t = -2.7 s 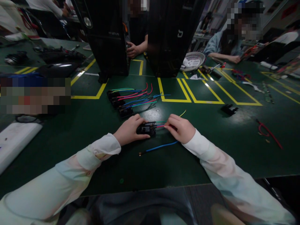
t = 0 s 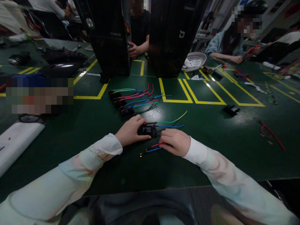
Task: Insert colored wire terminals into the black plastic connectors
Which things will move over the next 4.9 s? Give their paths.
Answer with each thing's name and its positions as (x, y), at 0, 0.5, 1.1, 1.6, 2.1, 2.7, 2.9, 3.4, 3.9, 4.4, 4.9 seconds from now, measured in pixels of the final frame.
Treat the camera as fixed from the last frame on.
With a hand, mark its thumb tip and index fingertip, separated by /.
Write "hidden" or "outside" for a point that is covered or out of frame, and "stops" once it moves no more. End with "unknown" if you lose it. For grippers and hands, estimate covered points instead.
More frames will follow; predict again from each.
right hand: (160, 146)/(161, 145) (169, 128)/(169, 127) (170, 125)/(168, 128) (168, 126)/(166, 128) (169, 125)/(166, 128) (167, 125)/(165, 127) (167, 125)/(163, 127) (167, 126)/(164, 128) stops

